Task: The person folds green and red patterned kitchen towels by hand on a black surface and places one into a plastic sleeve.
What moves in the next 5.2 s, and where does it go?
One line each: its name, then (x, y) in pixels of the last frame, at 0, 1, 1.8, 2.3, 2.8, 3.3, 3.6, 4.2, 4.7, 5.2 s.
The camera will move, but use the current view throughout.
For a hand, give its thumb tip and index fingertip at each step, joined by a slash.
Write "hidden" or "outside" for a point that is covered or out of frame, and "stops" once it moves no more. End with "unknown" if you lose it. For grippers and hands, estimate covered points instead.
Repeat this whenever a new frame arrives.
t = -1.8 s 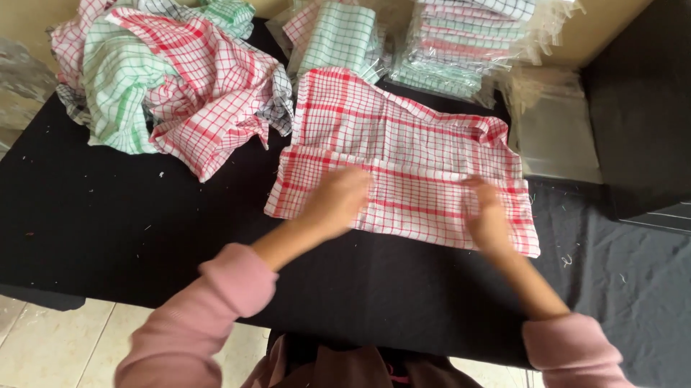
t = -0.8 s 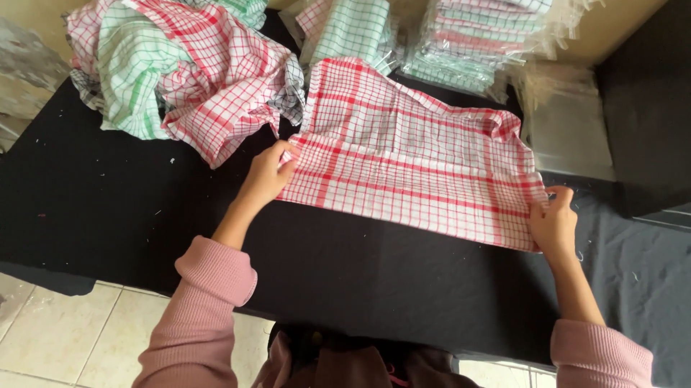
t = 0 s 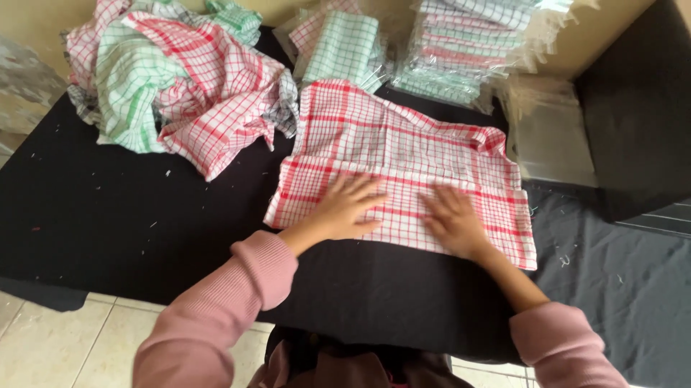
red and white checked towel: (399, 176) (398, 182) (401, 200) (401, 202) (400, 204) (400, 204) (400, 204) (396, 198) stops
left hand: (379, 224)/(389, 193) (332, 103)/(330, 95) (291, 190)/(289, 195) (280, 219)/(292, 213) (348, 188)/(344, 187) (352, 182)/(351, 158) (298, 164)/(279, 144) (292, 154)/(279, 150) (289, 205)/(297, 155) (286, 209)/(297, 153)
right hand: (424, 218)/(420, 194) (493, 142)/(496, 137) (530, 226)/(522, 216) (521, 259)/(512, 246) (488, 224)/(473, 212) (453, 191)/(460, 171) (498, 199)/(528, 180) (511, 190)/(524, 196) (322, 195)/(328, 166) (474, 189)/(487, 168)

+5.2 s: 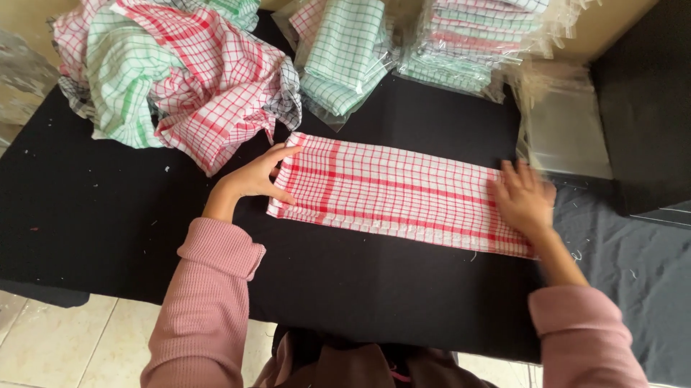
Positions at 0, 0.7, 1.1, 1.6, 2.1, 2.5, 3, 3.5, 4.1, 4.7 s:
red and white checked towel: (405, 196) (405, 196) (414, 194) (446, 198) (453, 199) (452, 201) (452, 201) (450, 203) (448, 201) (454, 203)
left hand: (292, 206)/(302, 147) (287, 206)/(297, 147) (291, 200)/(301, 131) (377, 175)/(396, 151) (380, 214)/(385, 177) (381, 223)/(388, 182) (378, 226)/(384, 185) (373, 197)/(359, 168) (407, 199)/(407, 151) (421, 207)/(424, 173)
right hand: (486, 183)/(500, 161) (459, 189)/(472, 163) (391, 156)/(385, 143) (405, 157)/(398, 157) (417, 192)/(406, 172) (416, 199)/(415, 175) (390, 175)/(403, 153) (408, 170)/(414, 148) (436, 165)/(407, 153) (484, 176)/(433, 165)

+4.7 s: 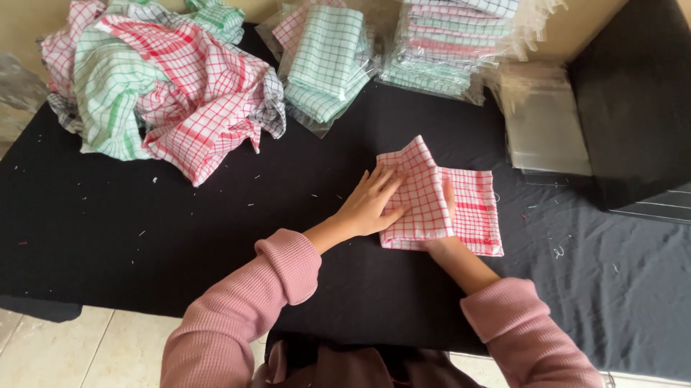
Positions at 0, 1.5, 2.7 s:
red and white checked towel: (437, 205) (435, 204) (415, 202)
left hand: (405, 210)/(406, 176) (401, 272)/(420, 244) (411, 194)/(406, 161)
right hand: (464, 177)/(416, 169) (409, 176)/(398, 157) (440, 171)/(399, 160)

